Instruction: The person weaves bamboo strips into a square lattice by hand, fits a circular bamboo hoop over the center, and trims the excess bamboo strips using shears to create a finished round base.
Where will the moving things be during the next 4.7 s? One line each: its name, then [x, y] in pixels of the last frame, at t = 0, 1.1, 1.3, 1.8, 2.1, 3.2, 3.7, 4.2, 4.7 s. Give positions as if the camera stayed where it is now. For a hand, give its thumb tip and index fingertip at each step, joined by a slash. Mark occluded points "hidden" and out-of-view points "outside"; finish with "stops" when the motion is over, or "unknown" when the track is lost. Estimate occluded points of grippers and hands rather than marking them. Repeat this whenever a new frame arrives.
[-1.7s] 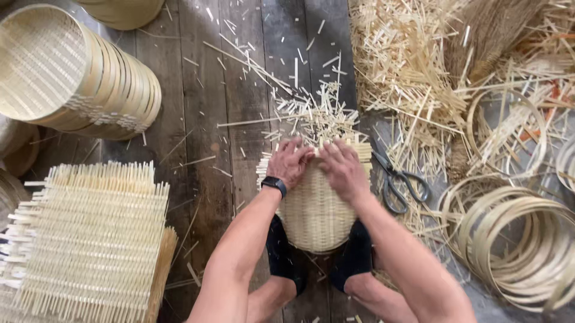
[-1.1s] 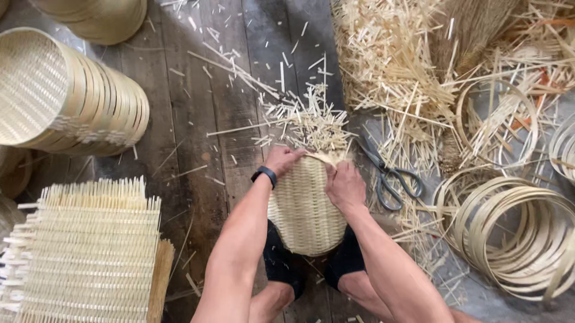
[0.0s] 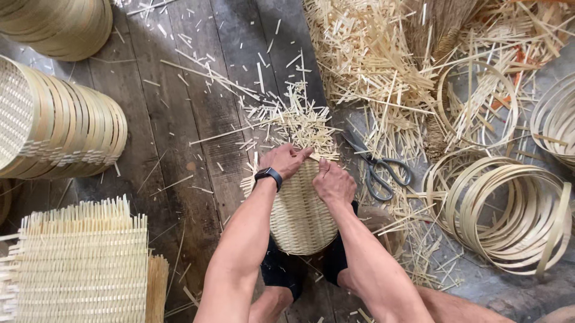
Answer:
round woven bamboo tray: [301, 205] [302, 207] [301, 205] [298, 201] [291, 198] [304, 207] [299, 207] [309, 208] [309, 212]
large metal shears: [375, 164] [375, 164] [375, 164] [375, 164] [375, 164] [386, 179] [354, 199] [354, 182] [360, 180]
left hand: [311, 150]/[294, 159] [315, 153]/[302, 160] [279, 153]/[278, 156] [258, 159]/[260, 172] [270, 168]/[256, 174] [321, 231]/[309, 184] [322, 222]/[290, 184] [327, 231]/[314, 185] [316, 240]/[321, 191]
right hand: [323, 158]/[326, 172] [324, 157]/[325, 173] [327, 158]/[330, 168] [325, 159]/[339, 161] [437, 158]/[453, 166] [376, 199]/[384, 198] [346, 215]/[353, 220] [366, 196]/[381, 189] [372, 186]/[382, 182]

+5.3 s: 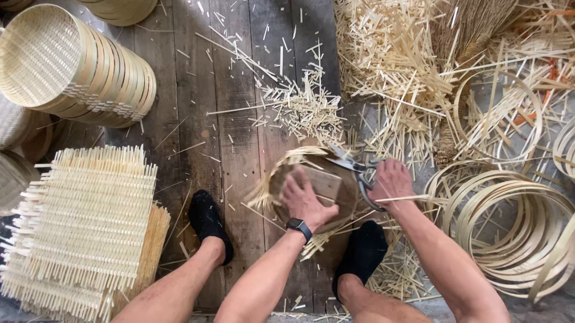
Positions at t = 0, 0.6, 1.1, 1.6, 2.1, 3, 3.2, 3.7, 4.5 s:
left hand: [336, 205]/[293, 165] [313, 224]/[311, 167] [337, 200]/[305, 164] [334, 207]/[317, 164] [318, 221]/[328, 178] [331, 213]/[317, 163] [326, 219]/[326, 168] [331, 212]/[302, 162] [309, 224]/[327, 173]
right hand: [369, 180]/[386, 171] [377, 178]/[386, 173] [374, 184]/[384, 183] [376, 179]/[387, 172] [364, 177]/[375, 170] [369, 177]/[380, 175] [369, 177]/[382, 176] [364, 175]/[380, 168] [367, 177]/[382, 166]

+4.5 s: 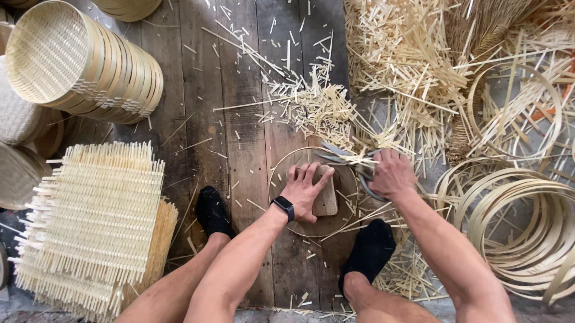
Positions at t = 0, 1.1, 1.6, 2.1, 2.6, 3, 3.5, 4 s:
round woven bamboo tray: [314, 192] [317, 195] [312, 200] [322, 191] [317, 182] [310, 173] [313, 176] [310, 190]
round wooden mold with block: [314, 191] [316, 196] [312, 200] [321, 187] [317, 180] [310, 170] [319, 162] hidden
large metal shears: [359, 162] [395, 155] stops
left hand: [311, 220]/[330, 168] [335, 159]/[329, 153] [279, 181]/[275, 177] [280, 186]/[283, 189] [288, 202]/[293, 203] [287, 196]/[290, 198] [320, 182]/[299, 149] [300, 156]/[289, 144]
right hand: [371, 172]/[386, 161] [353, 184]/[358, 188] [354, 204]/[358, 201] [360, 204]/[358, 207] [349, 204]/[348, 211] [336, 199]/[337, 201] [328, 198]/[336, 173] [316, 169]/[327, 154]

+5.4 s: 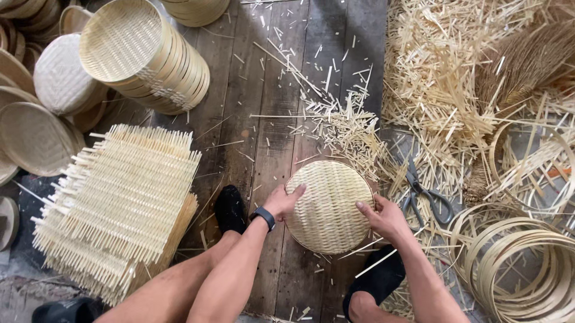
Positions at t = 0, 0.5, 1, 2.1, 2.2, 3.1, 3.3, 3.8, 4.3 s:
round woven bamboo tray: [329, 206] [334, 195] [338, 186] [322, 200] [319, 197] [122, 26] [113, 40] [119, 38] [125, 44]
square woven bamboo mat: [130, 193] [130, 193] [130, 193] [130, 193] [130, 193] [130, 193] [130, 193] [130, 193] [121, 203]
left hand: [308, 186]/[293, 191] [302, 166]/[293, 180] [290, 165]/[296, 168] [365, 168]/[337, 164] [366, 171]/[343, 166] [147, 78]/[149, 73] [135, 81]/[134, 74] [142, 80]/[125, 64] [168, 212]/[159, 205]
right hand: [356, 204]/[376, 195] [369, 191]/[384, 185] [387, 196]/[396, 181] [354, 260]/[354, 266] [353, 258]/[354, 264] [380, 232]/[382, 234] [380, 229]/[380, 233] [377, 225]/[373, 231] [351, 238]/[343, 243]

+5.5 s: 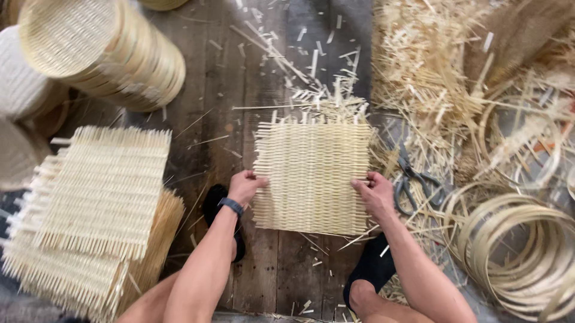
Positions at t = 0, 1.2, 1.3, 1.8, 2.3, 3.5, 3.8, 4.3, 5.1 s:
circular bamboo hoop: [518, 148] outside outside [368, 255] [355, 278] [318, 182] [308, 169] [317, 180] [314, 182]
left hand: [266, 180]/[263, 177] [287, 151]/[281, 142] [330, 160]/[330, 148] [326, 195]/[341, 203] [289, 154]/[298, 200] [245, 156]/[251, 175] [257, 168]/[266, 165] [273, 178]/[269, 171] [272, 178]/[268, 177]
right hand: [353, 181]/[359, 176] [529, 156]/[530, 155] [518, 160]/[521, 156] [361, 204]/[361, 186] [307, 199]/[317, 194] [398, 154]/[390, 177] [363, 173]/[365, 170] [360, 183]/[368, 179] [359, 181]/[366, 178]

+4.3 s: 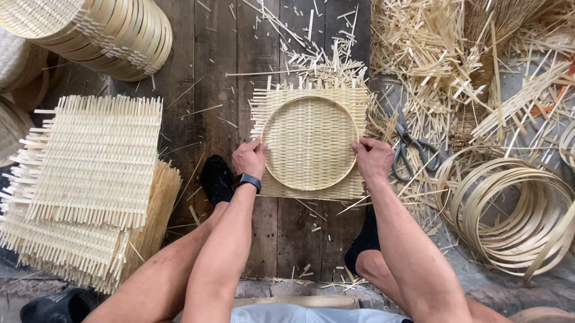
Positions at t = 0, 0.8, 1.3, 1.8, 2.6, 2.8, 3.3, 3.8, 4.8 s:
square woven bamboo mat: [310, 142] [310, 142] [310, 142] [309, 125] [310, 138] [308, 134] [305, 141] stops
left hand: [264, 145]/[259, 138] [263, 146]/[259, 145] [260, 144]/[256, 144] [297, 92]/[298, 78] [305, 94]/[308, 91] [305, 89]/[303, 88] [308, 86]/[297, 101] [284, 79]/[279, 73] [278, 108]/[271, 119]
right hand: [353, 143]/[361, 139] [352, 142]/[358, 138] [350, 143]/[357, 140] [287, 176]/[291, 139] [309, 127]/[304, 113] [319, 94]/[314, 86] [331, 93]/[333, 106] [293, 78]/[295, 78] [352, 80]/[360, 77]

